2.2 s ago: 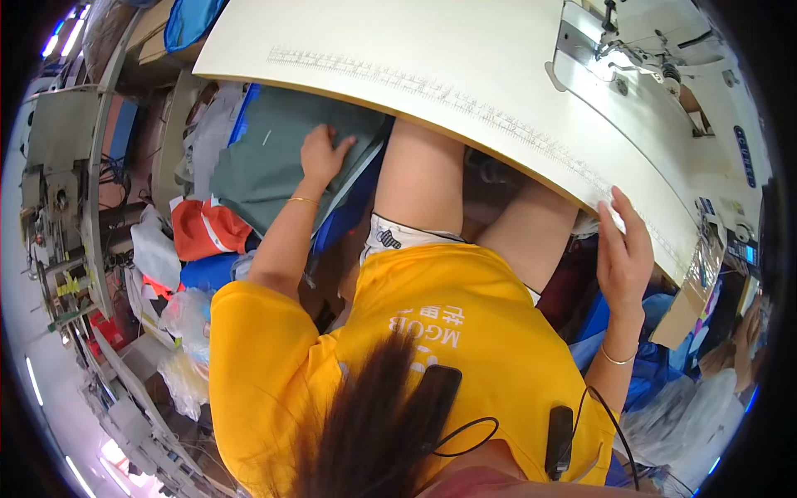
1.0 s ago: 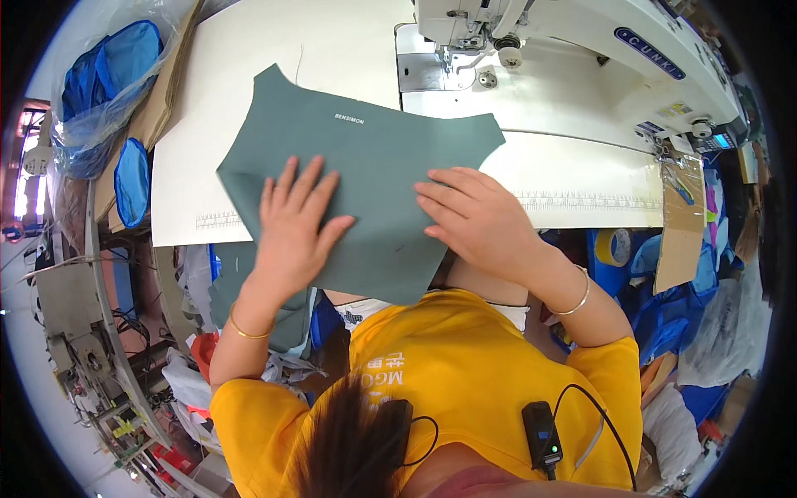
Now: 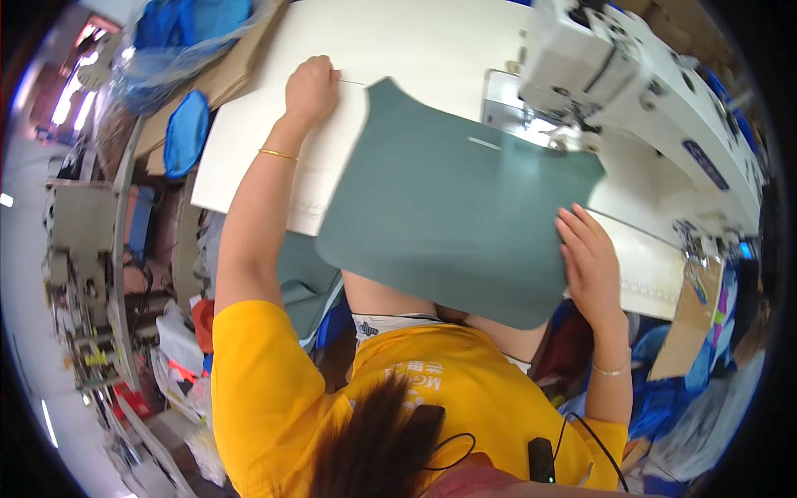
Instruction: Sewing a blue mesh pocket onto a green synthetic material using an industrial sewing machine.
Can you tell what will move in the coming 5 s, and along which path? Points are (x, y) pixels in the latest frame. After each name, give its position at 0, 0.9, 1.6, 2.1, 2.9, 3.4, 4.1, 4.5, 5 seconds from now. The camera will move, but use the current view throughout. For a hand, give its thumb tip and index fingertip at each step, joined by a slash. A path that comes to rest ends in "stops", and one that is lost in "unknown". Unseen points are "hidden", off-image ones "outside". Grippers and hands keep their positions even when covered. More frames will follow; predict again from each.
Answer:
green synthetic panel: (455, 212) (515, 221) (515, 221) (515, 221) (527, 221) (513, 206) (515, 207) (543, 221) (543, 221)
blue mesh pocket: (187, 132) (153, 133) (495, 238) (474, 265) (428, 286) (409, 271) (432, 225) (433, 225) (503, 312)
left hand: (334, 72)/(326, 74) (78, 166)/(74, 164) (400, 138)/(423, 145) (323, 218)/(406, 157) (375, 227)/(401, 212) (304, 216)/(359, 190) (360, 149)/(396, 140) (328, 163)/(376, 141) (351, 250)/(400, 176)
right hand: (569, 249)/(562, 222) (587, 232)/(587, 205) (571, 229)/(540, 220) (570, 264)/(543, 251) (516, 254)/(527, 218) (480, 232)/(491, 193) (509, 187)/(523, 152) (525, 235)/(501, 205) (496, 340)/(507, 249)

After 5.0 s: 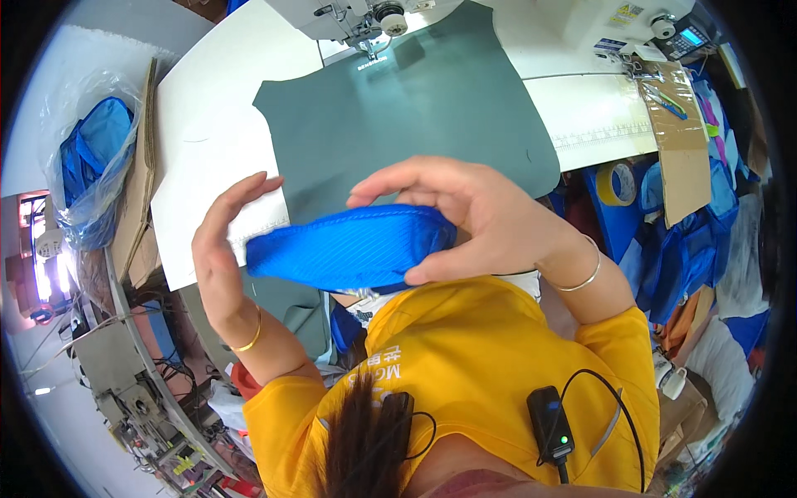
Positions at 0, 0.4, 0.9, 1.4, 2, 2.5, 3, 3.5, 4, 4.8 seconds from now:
blue mesh pocket: (351, 249) (376, 252) (376, 275) (384, 278) (383, 268) (384, 276) (396, 285) (391, 281) (397, 298) (372, 284)
left hand: (226, 266)/(266, 178) (344, 290)/(317, 204) (383, 310)/(346, 235) (385, 300)/(366, 254) (359, 280)/(341, 263) (352, 283)/(327, 276) (384, 283)/(376, 268) (371, 307)/(344, 240) (380, 306)/(366, 277) (329, 267)/(321, 262)
right hand: (409, 275)/(361, 182) (411, 269)/(389, 191) (402, 293)/(380, 240) (402, 297)/(382, 253) (410, 285)/(401, 250) (426, 276)/(418, 252) (410, 291)/(412, 260) (438, 282)/(439, 267) (432, 299)/(429, 284) (403, 275)/(400, 265)

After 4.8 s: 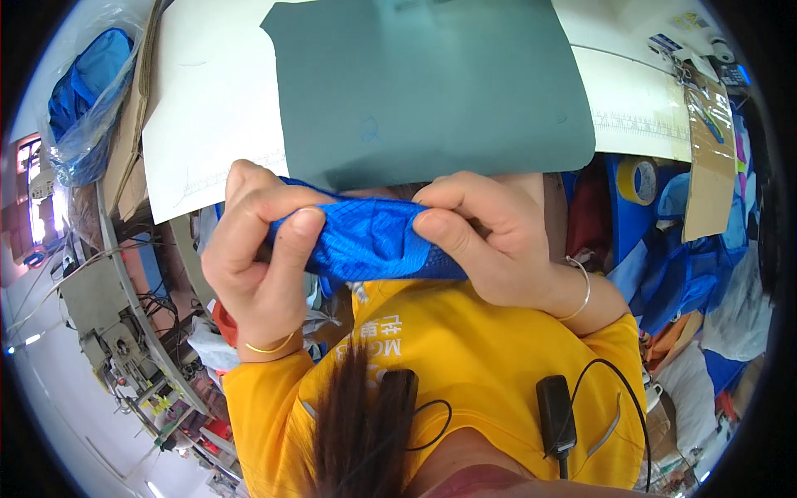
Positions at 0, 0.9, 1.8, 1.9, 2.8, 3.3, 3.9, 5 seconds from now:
blue mesh pocket: (371, 237) (352, 104) (354, 91) (355, 89) (354, 84) (356, 82) (345, 83) (340, 72)
left hand: (323, 210)/(313, 203) (375, 26)/(375, 25) (385, 16)/(382, 14) (389, 15)/(385, 13) (383, 23)/(378, 27) (378, 7)/outside (394, 66)/(396, 37) (390, 56)/(400, 29)
right hand: (409, 232)/(407, 219) (407, 72)/(422, 90) (408, 67)/(425, 85) (407, 68)/(423, 86) (408, 65)/(420, 82) (410, 66)/(420, 86) (411, 69)/(421, 88) (404, 61)/(422, 97)

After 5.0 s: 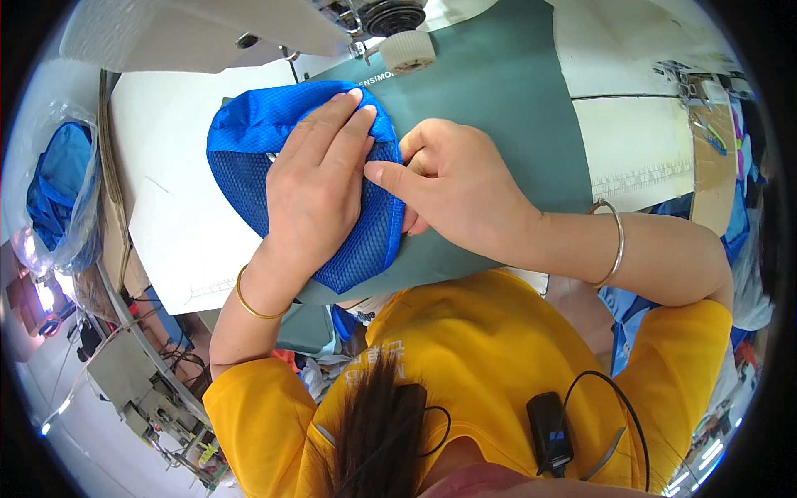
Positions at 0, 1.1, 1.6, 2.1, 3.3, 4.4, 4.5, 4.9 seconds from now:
green synthetic panel: (421, 167) (421, 167) (421, 167) (418, 168) (422, 138) stops
blue mesh pocket: (311, 184) (307, 183) (307, 180) (312, 178) (305, 138) stops
left hand: (362, 144)/(368, 111) (373, 148)/(375, 115) (375, 148)/(375, 113) (382, 146)/(383, 111) (372, 102)/(373, 72) (369, 93)/(366, 71) (366, 93)/(365, 71) (373, 94)/(369, 71)
right hand: (380, 158)/(406, 193) (389, 156)/(397, 193) (386, 155)/(396, 193) (427, 122)/(418, 100) (420, 83)/(393, 58) (414, 84)/(407, 62) (413, 85)/(402, 62) (417, 90)/(415, 72)

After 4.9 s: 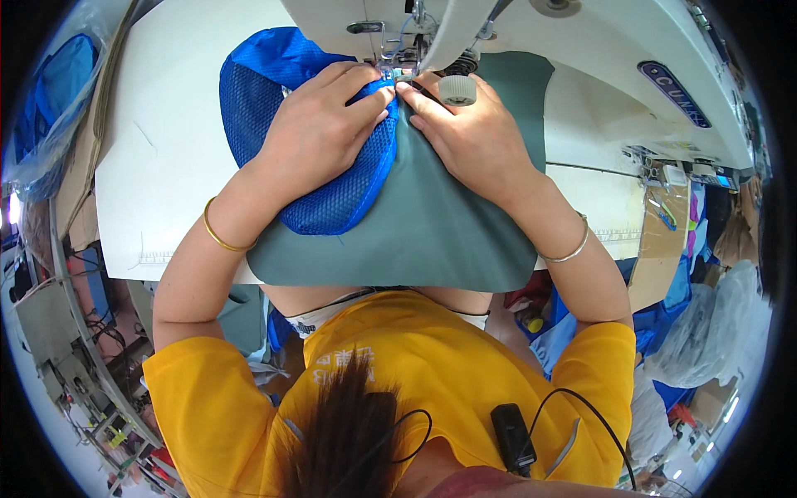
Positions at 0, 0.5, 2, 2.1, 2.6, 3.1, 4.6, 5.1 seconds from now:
left hand: (381, 115)/(385, 94) (374, 115)/(381, 94) (373, 117)/(382, 95) (374, 116)/(382, 95) (376, 114)/(382, 95) (378, 114)/(380, 98) (367, 175)/(381, 144) (364, 141)/(383, 107)
right hand: (418, 124)/(421, 108) (415, 122)/(410, 101) (423, 117)/(426, 105) (423, 117)/(427, 104) (427, 112)/(430, 101) (427, 112)/(421, 87) (381, 139)/(376, 168) (374, 147)/(370, 174)

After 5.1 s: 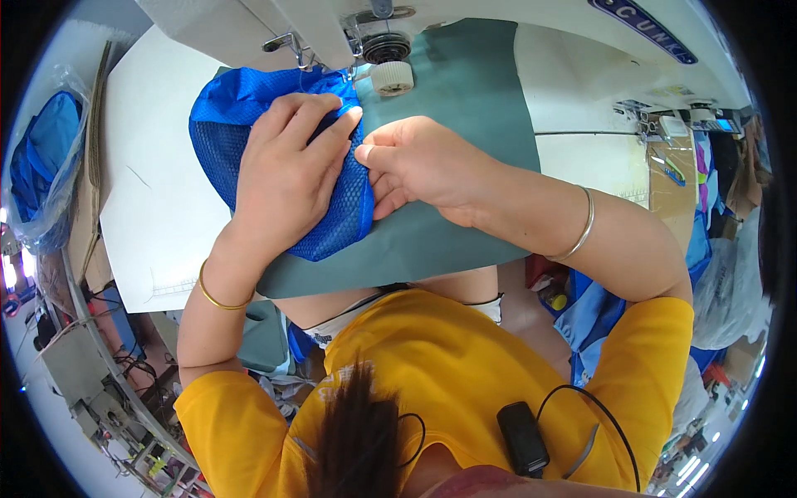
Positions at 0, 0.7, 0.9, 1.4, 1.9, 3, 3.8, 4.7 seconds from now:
green synthetic panel: (389, 162) (389, 162) (389, 162) (389, 162) (380, 166) (365, 148) (374, 141) (354, 142)
blue mesh pocket: (286, 159) (286, 155) (286, 157) (290, 160) (284, 160) (277, 134) (273, 124) (261, 121)
left hand: (339, 146)/(350, 109) (321, 148)/(341, 110) (328, 147)/(351, 111) (340, 153)/(355, 118) (350, 156)/(356, 118) (341, 126)/(344, 88) (292, 203)/(301, 194) (273, 188)/(289, 161)
right hand: (350, 150)/(350, 178) (346, 128)/(350, 155) (351, 124)/(347, 144) (361, 132)/(362, 161) (400, 153)/(382, 122) (393, 129)/(372, 95) (392, 117)/(373, 85) (325, 187)/(310, 151)

